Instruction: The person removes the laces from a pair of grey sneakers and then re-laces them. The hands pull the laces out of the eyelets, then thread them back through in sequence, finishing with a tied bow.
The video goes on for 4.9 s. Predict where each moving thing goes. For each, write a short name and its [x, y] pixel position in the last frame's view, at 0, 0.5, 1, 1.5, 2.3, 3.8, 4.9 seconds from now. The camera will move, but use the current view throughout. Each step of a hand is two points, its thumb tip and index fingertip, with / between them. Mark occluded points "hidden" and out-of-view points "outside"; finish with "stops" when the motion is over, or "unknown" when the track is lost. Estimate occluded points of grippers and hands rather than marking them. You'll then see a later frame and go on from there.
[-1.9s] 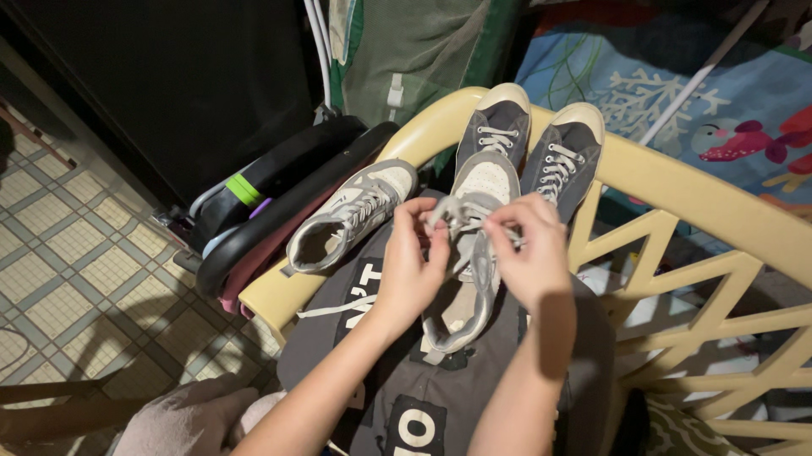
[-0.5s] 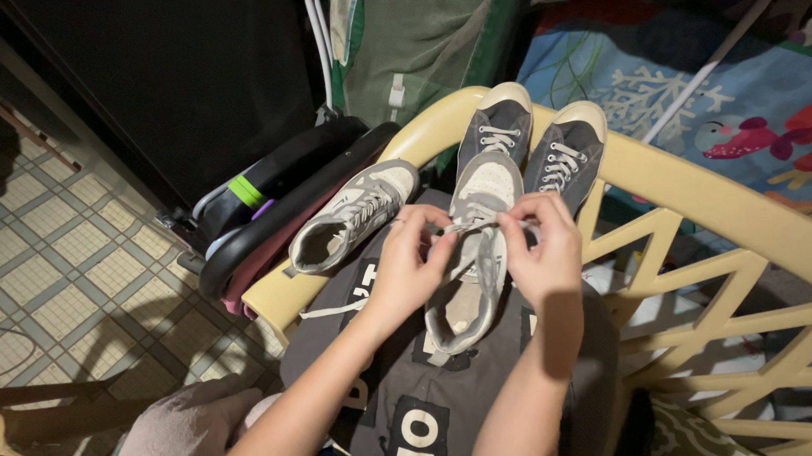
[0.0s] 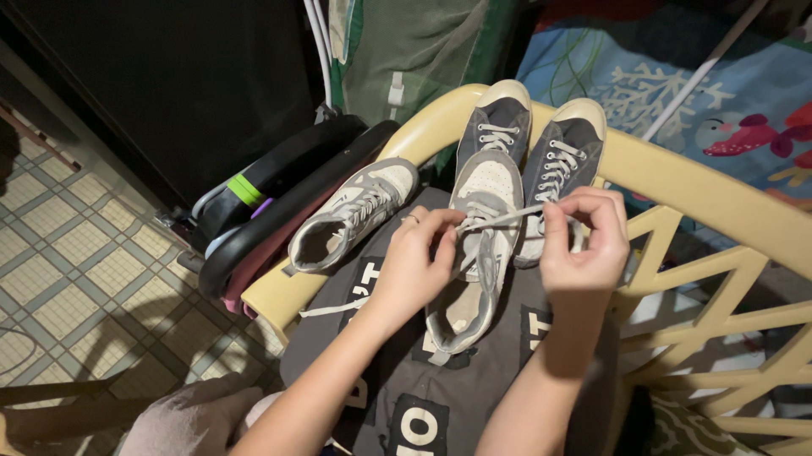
left hand: [453, 232]/[461, 219] [457, 229]/[460, 219] [469, 232]/[469, 222] [466, 235]/[466, 223] [470, 235]/[464, 227] [473, 245]/[460, 229] [447, 245]/[453, 232]
right hand: [551, 206]/[566, 213] [538, 207]/[533, 213] [486, 240]/[488, 225] [488, 241]/[490, 228] [487, 225]/[494, 219] [503, 231]/[503, 228] [502, 237]/[503, 230]

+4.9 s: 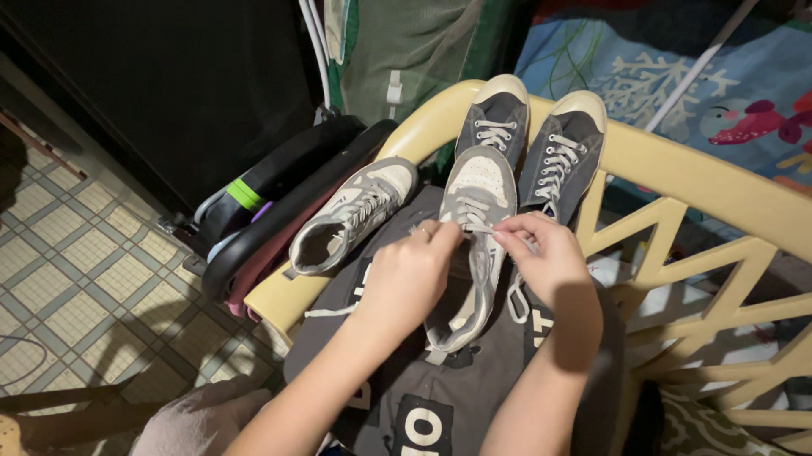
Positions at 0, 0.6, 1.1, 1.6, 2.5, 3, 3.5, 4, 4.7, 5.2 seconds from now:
left hand: [442, 248]/[447, 235] [456, 232]/[441, 234] [448, 231]/[441, 243] [414, 218]/[413, 242] [215, 171]/[228, 196] [159, 170]/[171, 187] [140, 182]/[152, 199] [166, 210]/[169, 214] [264, 201]/[257, 183] [435, 249]/[432, 239]
right hand: [499, 237]/[499, 230] [493, 236]/[494, 224] [499, 231]/[505, 226] [537, 221]/[521, 228] [777, 268]/[764, 242] [809, 316]/outside [783, 289]/[800, 277] [742, 285]/[786, 279] [788, 293]/[778, 266] [506, 230]/[502, 224]

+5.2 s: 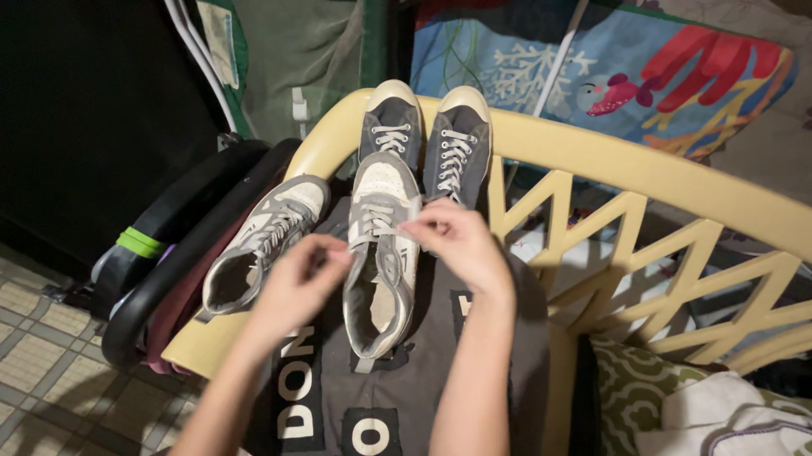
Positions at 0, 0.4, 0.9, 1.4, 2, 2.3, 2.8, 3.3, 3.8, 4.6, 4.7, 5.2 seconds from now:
light grey shoelace: [378, 225] [399, 225] [379, 228] [388, 227] [387, 227] [388, 229] [389, 231] [388, 229] [385, 236] [368, 239] stops
left hand: [347, 259]/[345, 249] [388, 282]/[358, 247] [368, 273]/[368, 253] [382, 268]/[375, 254] [383, 271]/[378, 251] [386, 271]/[380, 253] [388, 271]/[385, 252] [386, 273]/[383, 254] [386, 276]/[378, 263] [299, 230]/[317, 234] [286, 231]/[303, 234] [154, 207]/[174, 214]
right hand: [415, 229]/[411, 223] [423, 217]/[416, 210] [420, 232]/[422, 223] [410, 239]/[414, 229] [409, 243]/[413, 235] [409, 246]/[414, 237] [410, 238]/[419, 231] [407, 251]/[410, 245] [392, 272]/[405, 247] [395, 266]/[411, 242] [396, 266]/[407, 236] [399, 267]/[405, 235]

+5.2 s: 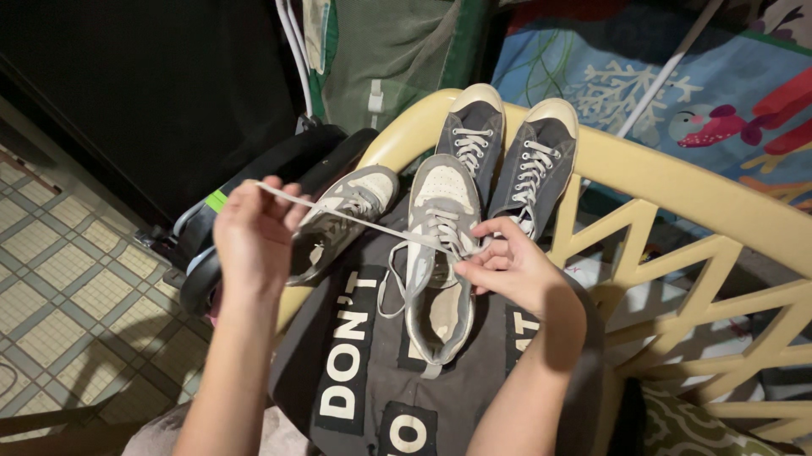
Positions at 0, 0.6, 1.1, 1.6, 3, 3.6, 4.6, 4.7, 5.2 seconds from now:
grey and white sneaker: [441, 258] [445, 260] [445, 261] [443, 259] [438, 256] [434, 256] [453, 228] stops
light grey shoelace: [434, 237] [437, 237] [442, 237] [440, 236] [437, 233] [423, 224] [451, 214] [457, 216] [459, 217]
left hand: [247, 179]/[264, 187] [347, 218]/[336, 202] [419, 246]/[415, 236] [393, 233]/[385, 224] [439, 251]/[443, 228] [400, 258]/[394, 235] [423, 259]/[439, 231] [429, 263]/[443, 233] [434, 264]/[441, 244]
right hand: [463, 269]/[471, 238] [450, 278]/[470, 245] [447, 281]/[474, 252] [444, 279]/[473, 254] [455, 258]/[466, 252] [463, 235]/[470, 240] [462, 237]/[471, 238] [460, 238]/[472, 244] [475, 246]/[472, 243]

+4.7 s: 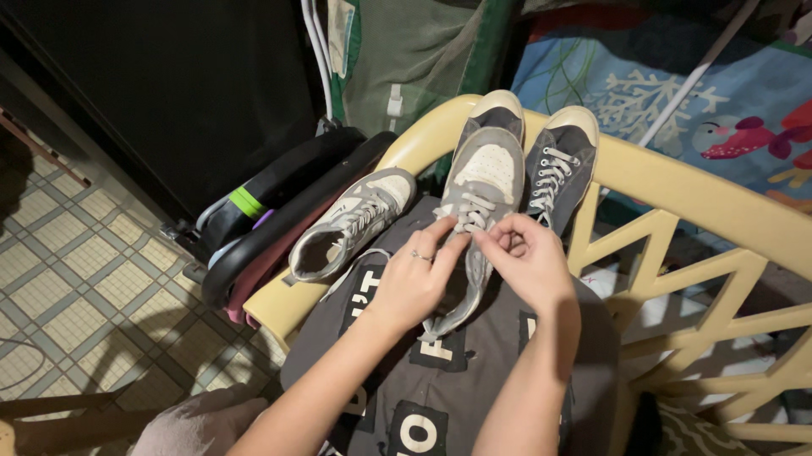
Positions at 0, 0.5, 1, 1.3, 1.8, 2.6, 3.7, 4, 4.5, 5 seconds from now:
light grey shoelace: [475, 217] [476, 218] [476, 215] [479, 216] [485, 218] [485, 220] [486, 223] [479, 225] [463, 233] [445, 234]
left hand: [446, 262]/[461, 233] [450, 263]/[458, 243] [461, 256]/[466, 228] [467, 254]/[470, 237] [467, 266]/[463, 257] [463, 283]/[452, 278] [450, 231]/[449, 219] [424, 236]/[418, 224] [368, 233]/[371, 244] [236, 227]/[244, 260]
right hand: [477, 238]/[488, 245] [491, 247]/[487, 244] [490, 242]/[485, 233] [494, 240]/[491, 234] [489, 247]/[491, 240] [470, 253]/[494, 238] [487, 263]/[495, 250] [483, 264]/[485, 254] [487, 261]/[487, 249] [482, 258]/[482, 246]

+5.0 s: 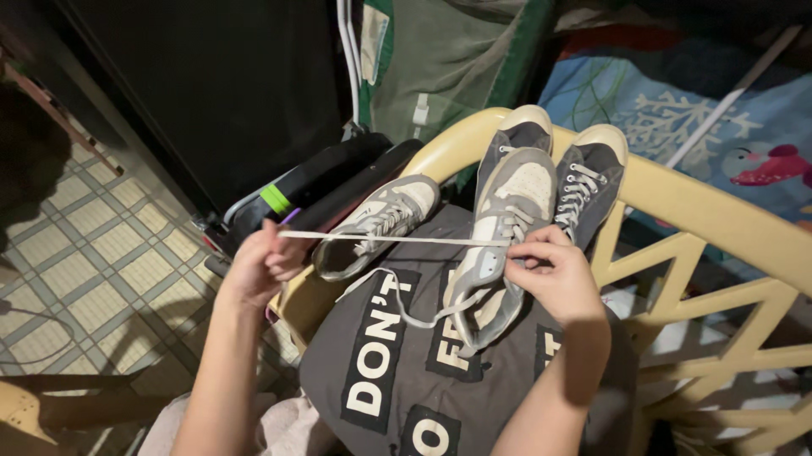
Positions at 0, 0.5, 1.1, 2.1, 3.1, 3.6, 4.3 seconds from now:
light grey shoelace: [469, 241] [464, 238] [485, 233] [499, 233] [494, 242] [487, 243] [486, 238]
left hand: [267, 221]/[273, 254] [180, 220]/[193, 235] [328, 230]/[337, 225] [495, 247]/[484, 238] [479, 266]/[464, 257] [465, 263]/[445, 266] [462, 260]/[443, 267]
right hand: [506, 267]/[507, 255] [502, 264]/[502, 251] [504, 265]/[506, 246] [502, 262]/[501, 245] [566, 248]/[559, 248] [642, 240]/[635, 243] [533, 240]/[534, 241]

